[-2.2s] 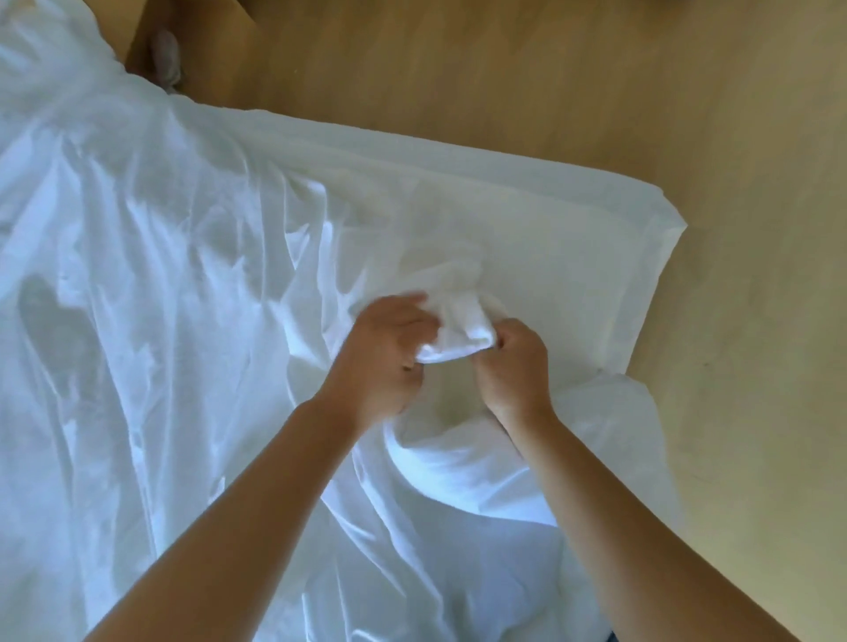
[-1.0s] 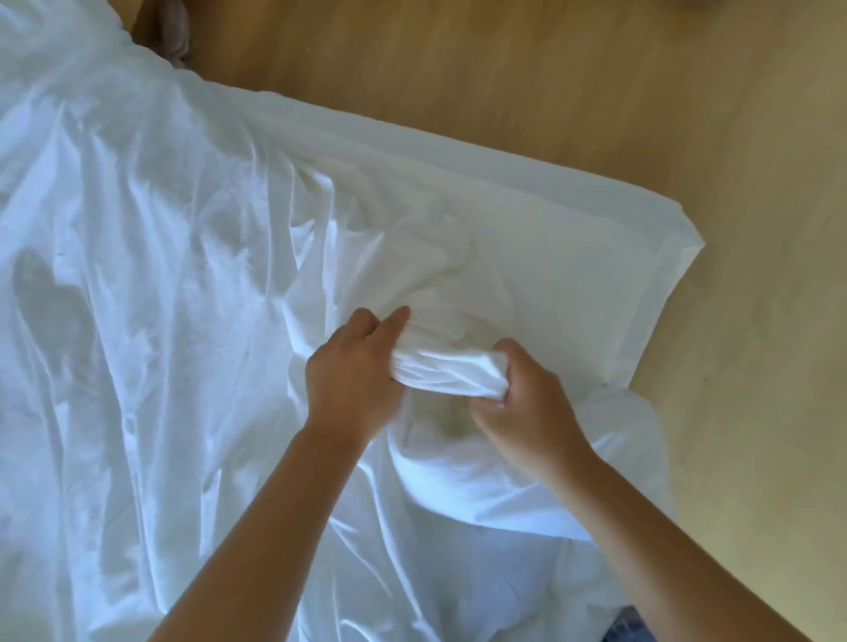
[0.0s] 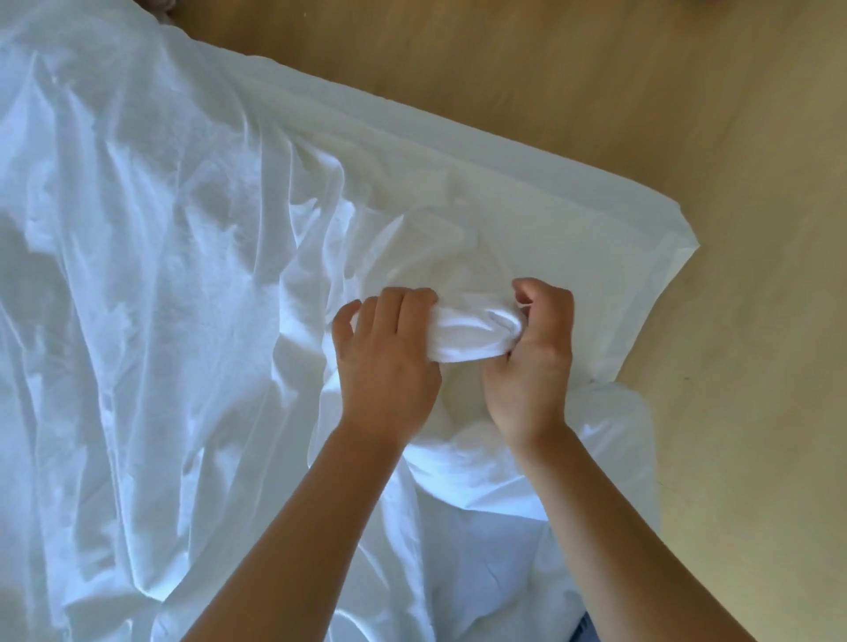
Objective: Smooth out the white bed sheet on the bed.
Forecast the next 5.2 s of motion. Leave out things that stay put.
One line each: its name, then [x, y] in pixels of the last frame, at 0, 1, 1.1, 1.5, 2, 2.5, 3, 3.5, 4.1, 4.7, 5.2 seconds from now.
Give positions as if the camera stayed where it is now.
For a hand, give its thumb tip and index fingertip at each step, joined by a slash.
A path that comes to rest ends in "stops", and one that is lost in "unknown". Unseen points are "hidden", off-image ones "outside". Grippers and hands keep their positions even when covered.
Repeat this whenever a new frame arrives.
white bed sheet: [225, 324] [210, 300] [187, 293] [208, 329] [229, 313] [225, 313] [243, 315] [235, 319] [227, 308] [213, 312] [232, 431]
left hand: [405, 348]/[421, 298] [390, 180]/[377, 212] [316, 181]/[309, 218] [426, 380]/[425, 298] [411, 340]/[420, 303] [437, 356]/[415, 327] [465, 367]/[441, 356] [441, 372]/[444, 361] [383, 351]/[398, 315] [369, 349]/[348, 326] [417, 395]/[406, 380]
right hand: [502, 326]/[517, 289] [451, 429]/[450, 410] [460, 409]/[447, 379] [442, 369]/[439, 329] [441, 383]/[434, 364] [506, 335]/[510, 324] [539, 338]/[547, 331] [478, 321]/[491, 314] [447, 333]/[460, 324] [431, 365]/[420, 350] [499, 355]/[483, 344]

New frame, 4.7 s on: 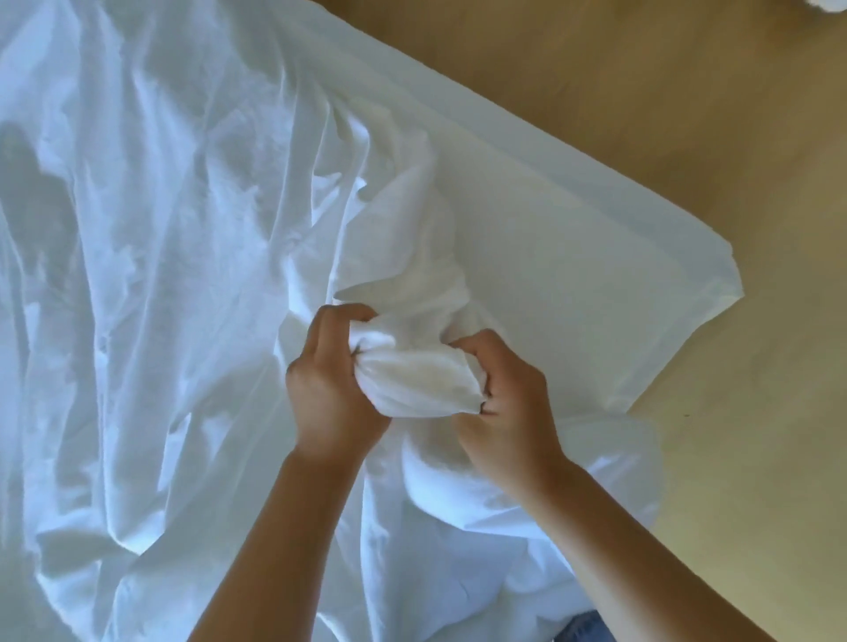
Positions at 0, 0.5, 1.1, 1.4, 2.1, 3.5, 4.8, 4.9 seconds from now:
white bed sheet: [225, 298] [228, 429] [320, 505] [373, 516] [461, 591] [235, 602] [222, 515] [222, 504]
left hand: [384, 359]/[366, 331] [429, 422]/[418, 400] [541, 459]/[501, 410] [644, 574]/[645, 618] [569, 499]/[588, 464] [387, 538]/[397, 539] [512, 473]/[381, 404] [492, 465]/[424, 412]
right hand: [449, 392]/[441, 375] [521, 390]/[510, 382] [557, 416]/[536, 405] [640, 449]/[611, 426] [598, 472]/[586, 475] [431, 458]/[426, 464] [456, 412]/[465, 416] [455, 395]/[467, 400]

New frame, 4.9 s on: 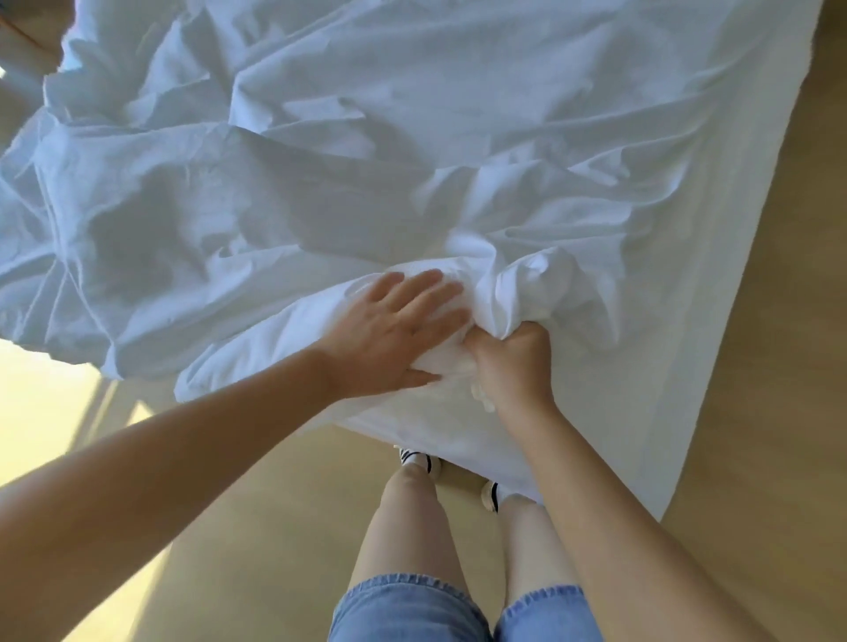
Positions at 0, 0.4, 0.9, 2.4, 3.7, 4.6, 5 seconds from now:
white bed sheet: [337, 179] [367, 148] [410, 171] [432, 189] [435, 205] [444, 205] [408, 175]
left hand: [428, 381]/[452, 315] [469, 311]/[463, 309] [469, 346]/[478, 378] [508, 402]/[491, 407] [475, 346]/[485, 338] [520, 370]/[511, 414] [463, 347]/[478, 329]
right hand: [475, 336]/[477, 346] [475, 313]/[474, 322] [467, 350]/[473, 355] [439, 401]/[464, 376] [430, 436]/[426, 433] [476, 355]/[519, 371] [509, 344]/[521, 347]

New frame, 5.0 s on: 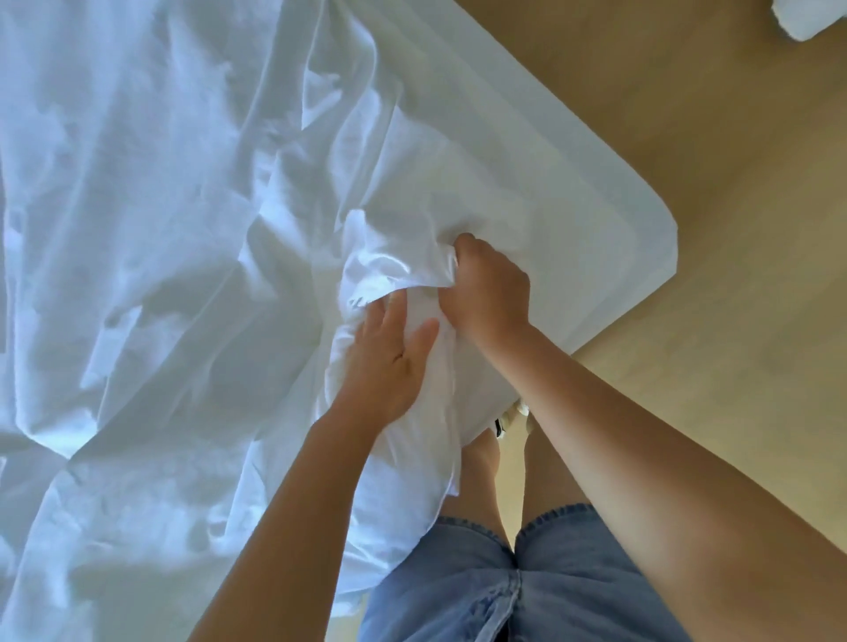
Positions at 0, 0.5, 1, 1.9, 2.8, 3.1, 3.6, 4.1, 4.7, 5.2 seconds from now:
white bed sheet: [218, 291] [189, 309] [172, 325] [295, 266] [315, 253] [320, 251] [323, 250] [313, 261] stops
left hand: [432, 319]/[420, 294] [394, 347]/[357, 323] [430, 411]/[370, 408] [527, 366]/[511, 367] [519, 278]/[537, 289] [521, 267]/[543, 283] [508, 279]/[535, 284] [524, 284]/[548, 302] [521, 284]/[538, 300] [543, 314]/[548, 312]
right hand: [449, 271]/[457, 261] [448, 335]/[448, 319] [466, 318]/[462, 297] [497, 335]/[493, 340] [541, 347]/[544, 364] [575, 334]/[580, 329] [531, 334]/[532, 340] [529, 342]/[559, 367] [548, 327]/[556, 351] [584, 320]/[578, 327]

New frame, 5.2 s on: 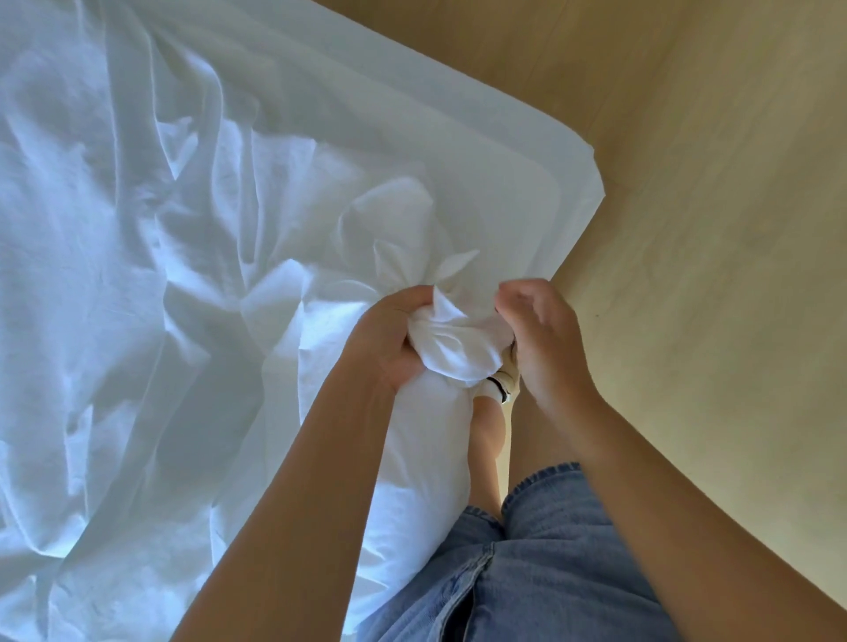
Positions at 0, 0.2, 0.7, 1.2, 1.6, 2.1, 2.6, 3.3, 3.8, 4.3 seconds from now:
white bed sheet: [185, 324] [184, 329] [188, 338] [184, 347] [184, 346] [164, 355] [157, 371] [186, 377] [207, 392] [221, 403]
left hand: [449, 296]/[462, 289] [444, 293]/[460, 298] [448, 271]/[475, 282] [440, 277]/[469, 300] [456, 316]/[462, 318] [399, 441]/[367, 375] [395, 371]/[421, 352] [397, 293]/[394, 309] [369, 297]/[385, 306] [389, 321]/[393, 313]
right hand: [484, 292]/[487, 298] [452, 290]/[472, 325] [475, 313]/[489, 322] [444, 332]/[443, 315] [462, 329]/[453, 307] [405, 346]/[401, 324] [403, 343]/[382, 316] [415, 287]/[424, 287] [387, 303]/[400, 312] [409, 306]/[430, 297]

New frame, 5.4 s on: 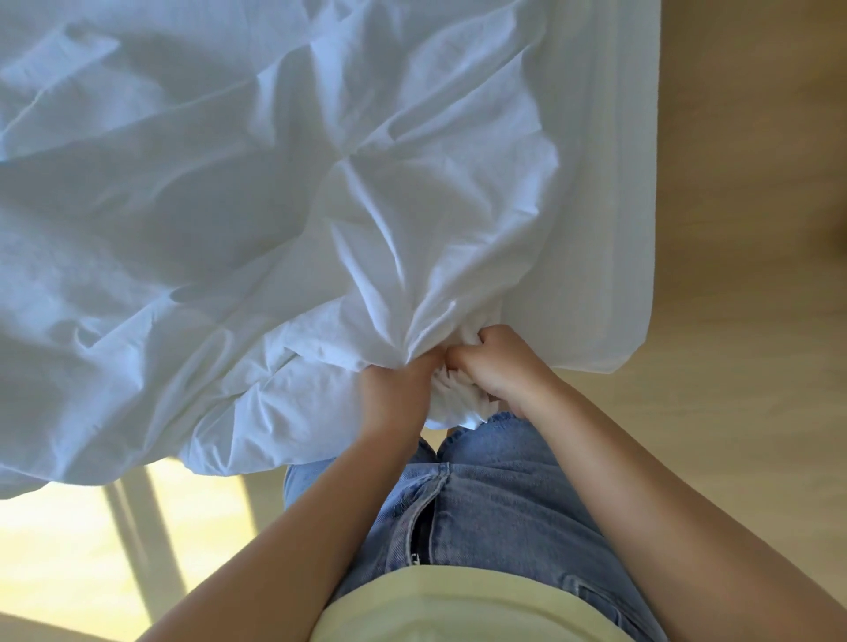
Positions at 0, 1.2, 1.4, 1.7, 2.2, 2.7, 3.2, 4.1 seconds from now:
white bed sheet: [258, 218] [317, 258] [360, 293] [361, 290] [409, 317] [425, 333] [374, 268] [395, 307]
left hand: [443, 342]/[417, 334] [435, 354]/[386, 329] [447, 388]/[403, 378] [454, 385]/[441, 389] [558, 371]/[472, 405] [498, 336]/[531, 367] [543, 333]/[497, 317] [528, 362]/[475, 324]
right hand: [445, 355]/[452, 368] [681, 362]/[664, 371] [656, 402]/[668, 424] [590, 356]/[586, 342] [549, 360]/[551, 363] [589, 326]/[567, 354] [569, 289]/[572, 321] [547, 307]/[548, 316]

